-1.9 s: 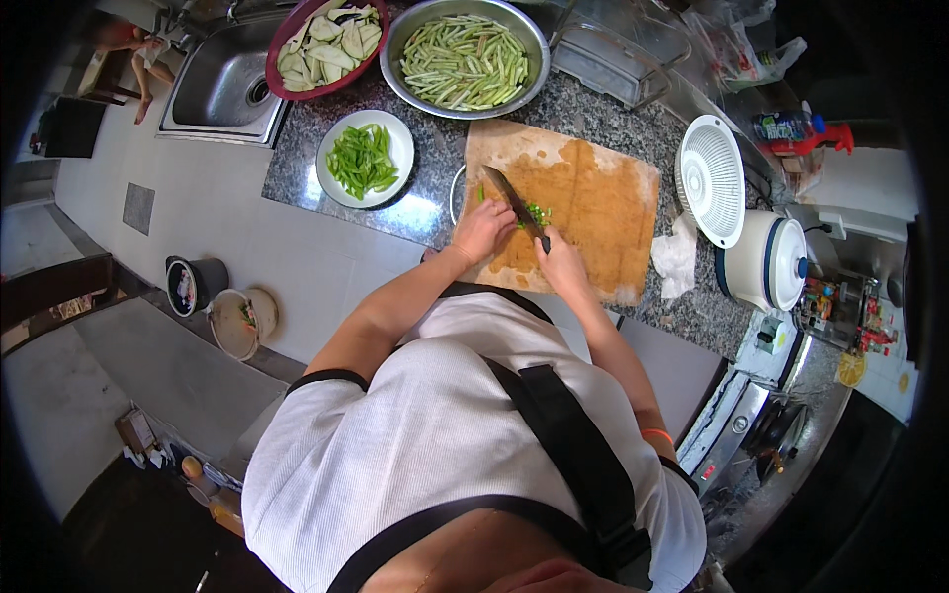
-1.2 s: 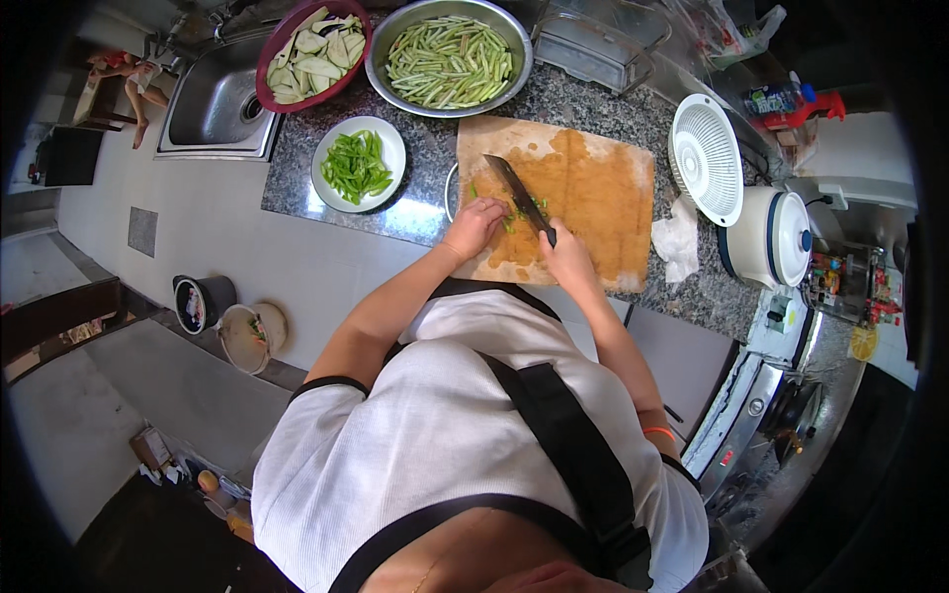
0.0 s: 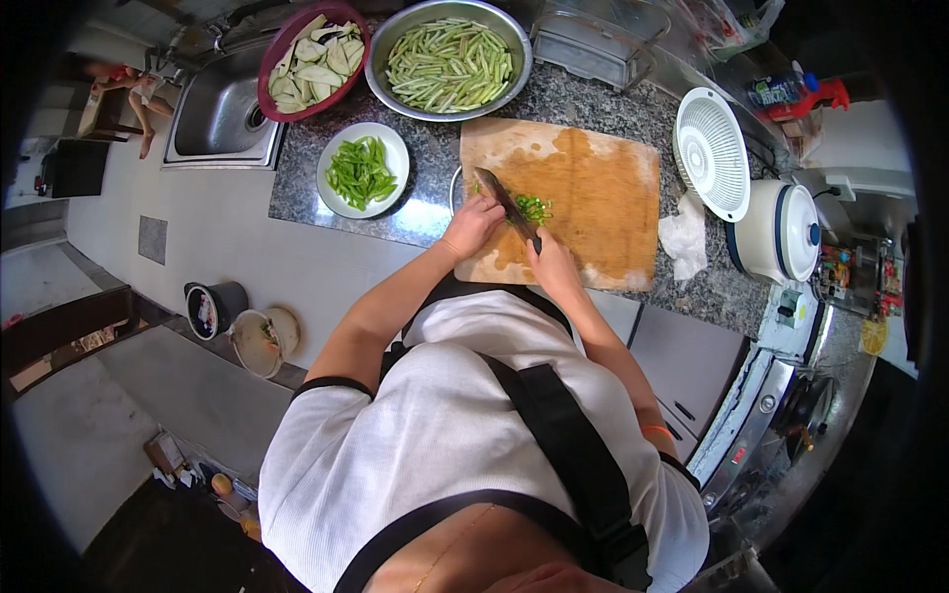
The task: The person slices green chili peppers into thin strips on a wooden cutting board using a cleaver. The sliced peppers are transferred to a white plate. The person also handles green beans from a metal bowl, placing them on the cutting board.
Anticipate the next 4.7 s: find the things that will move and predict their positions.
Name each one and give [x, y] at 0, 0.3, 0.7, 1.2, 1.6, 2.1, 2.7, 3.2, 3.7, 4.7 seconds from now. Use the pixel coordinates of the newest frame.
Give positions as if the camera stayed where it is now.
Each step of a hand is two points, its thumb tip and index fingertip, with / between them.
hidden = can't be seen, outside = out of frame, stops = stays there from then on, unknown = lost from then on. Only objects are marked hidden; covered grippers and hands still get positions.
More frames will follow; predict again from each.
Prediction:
cleaver with black handle: [507, 205] [530, 192] [518, 209] [506, 200] [498, 196] [500, 193] [497, 190] [518, 216] [536, 247] [591, 229]
left hand: [500, 220]/[498, 217] [510, 218]/[510, 212] [492, 214]/[491, 210] [500, 218]/[498, 214] [499, 218]/[496, 214] [496, 218]/[493, 215] [494, 217]/[494, 213] [448, 193]/[449, 189] [533, 211]/[532, 214] [505, 202]/[487, 179]
right hand: [530, 241]/[537, 235] [550, 231]/[557, 225] [540, 245]/[549, 239] [531, 234]/[539, 230] [524, 232]/[532, 225] [526, 227]/[534, 218] [519, 223]/[527, 218] [552, 260]/[564, 240] [558, 271]/[561, 247] [604, 254]/[601, 259]

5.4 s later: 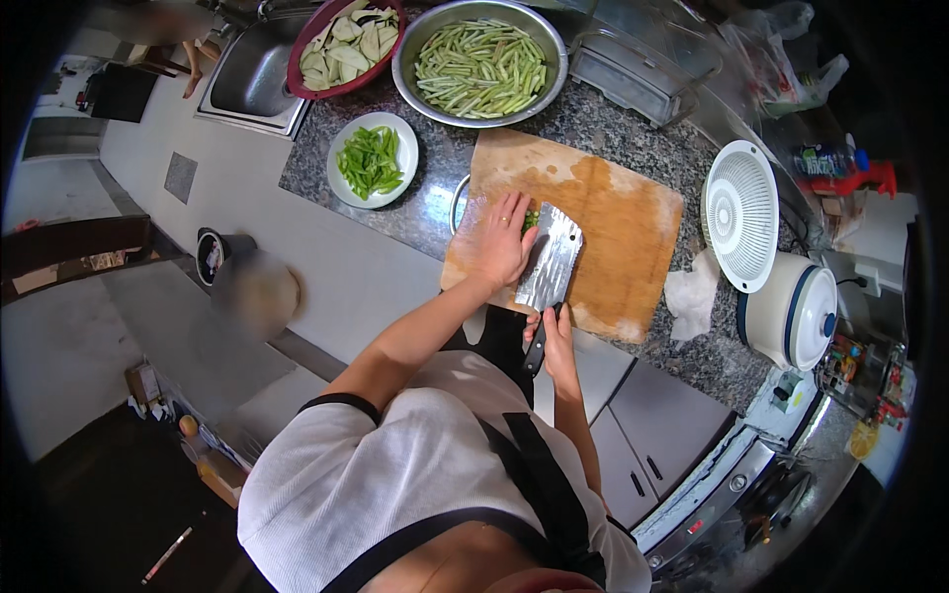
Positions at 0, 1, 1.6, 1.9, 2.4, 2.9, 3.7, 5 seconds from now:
cleaver with black handle: [549, 274] [416, 210] [515, 240] [560, 281] [575, 283] [605, 244] [587, 222] [594, 229]
chopped green chili pepper: [528, 222] [400, 152] [377, 155] stops
bunch of cut green beans: [480, 68] [480, 68] [480, 68] [480, 68] [480, 68] [480, 68] [480, 68] [485, 88]
left hand: [534, 229]/[526, 199] [413, 149]/[409, 139] [386, 135]/[386, 133] [487, 215]/[484, 206] [505, 233]/[503, 229] [416, 165]/[417, 162] [424, 112]/[422, 88] [449, 128]/[488, 71]
right hand: [549, 308]/[542, 309] [404, 222]/[409, 228] [516, 270]/[509, 274] [561, 308]/[551, 311] [571, 308]/[560, 314] [590, 273]/[595, 275] [562, 240]/[581, 216] [496, 138]/[504, 74]

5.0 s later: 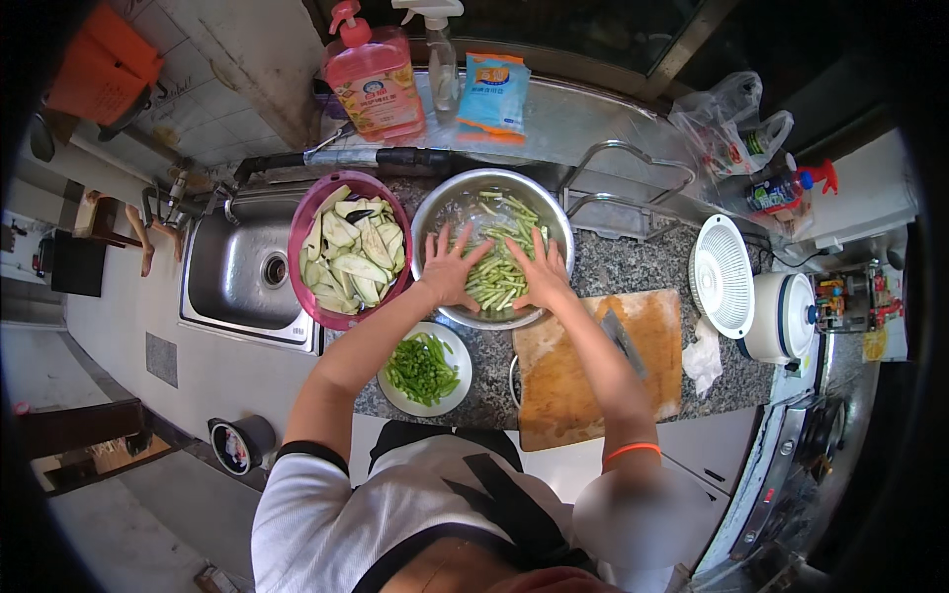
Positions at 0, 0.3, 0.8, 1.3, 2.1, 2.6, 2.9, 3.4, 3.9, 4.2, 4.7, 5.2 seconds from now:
white plastic colander: [721, 276] [721, 276] [721, 276] [721, 276] [721, 276] [721, 276] [721, 276] [721, 276] [721, 276] [721, 276] [728, 269] [526, 222]
bunch of cut green beans: [497, 264] [488, 247] [491, 256] [488, 256] [495, 246] [496, 250] [493, 262] [485, 281] [493, 257] stops
left hand: [473, 309]/[491, 243] [472, 279]/[482, 222] [473, 250]/[483, 215] [470, 296]/[491, 227] [491, 255]/[495, 215] [482, 254]/[492, 221] [499, 208]/[495, 179] [482, 252]/[474, 240] [469, 277]/[473, 245] [458, 286]/[452, 254] [338, 292]/[313, 277] [227, 382]/[228, 375]
right hand: [517, 306]/[507, 242] [499, 273]/[494, 227] [530, 260]/[504, 223] [505, 287]/[497, 221] [507, 254]/[513, 222] [516, 230]/[510, 211] [502, 212]/[495, 192] [486, 270]/[483, 247] [492, 298]/[495, 281] [597, 284]/[602, 274] [705, 284]/[694, 276] [558, 308]/[551, 289]

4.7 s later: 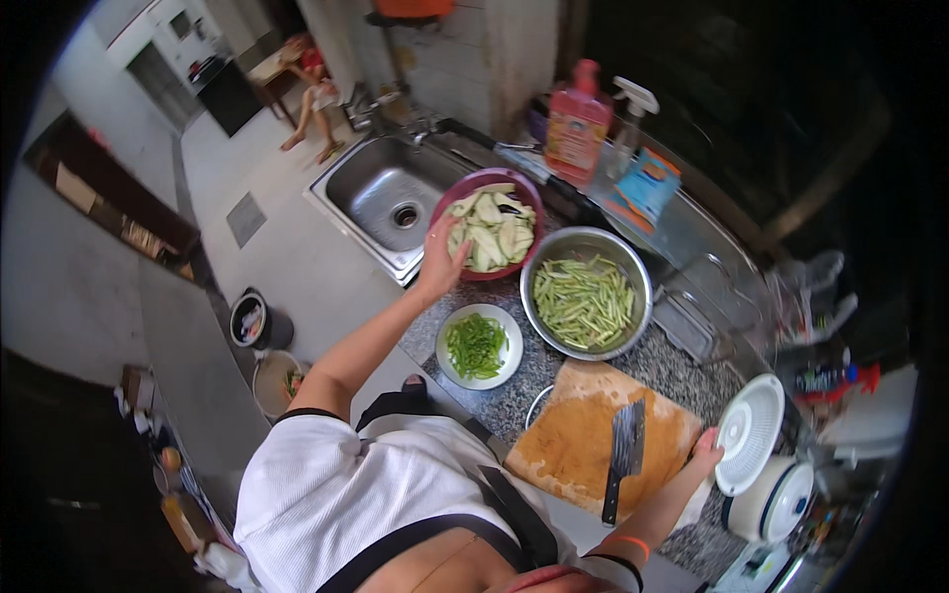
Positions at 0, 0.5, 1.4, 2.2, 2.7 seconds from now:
white plastic colander: [749, 433] [619, 269] [414, 212] [392, 212] [392, 212]
left hand: [462, 244]/[452, 222] [313, 254]/[316, 253] [213, 376]/[219, 375] [292, 258]/[303, 260] [306, 250]/[316, 255]
right hand: [723, 439]/[718, 428] [610, 352]/[610, 341] [422, 236]/[417, 244] [582, 344]/[576, 345] [576, 352]/[578, 347]

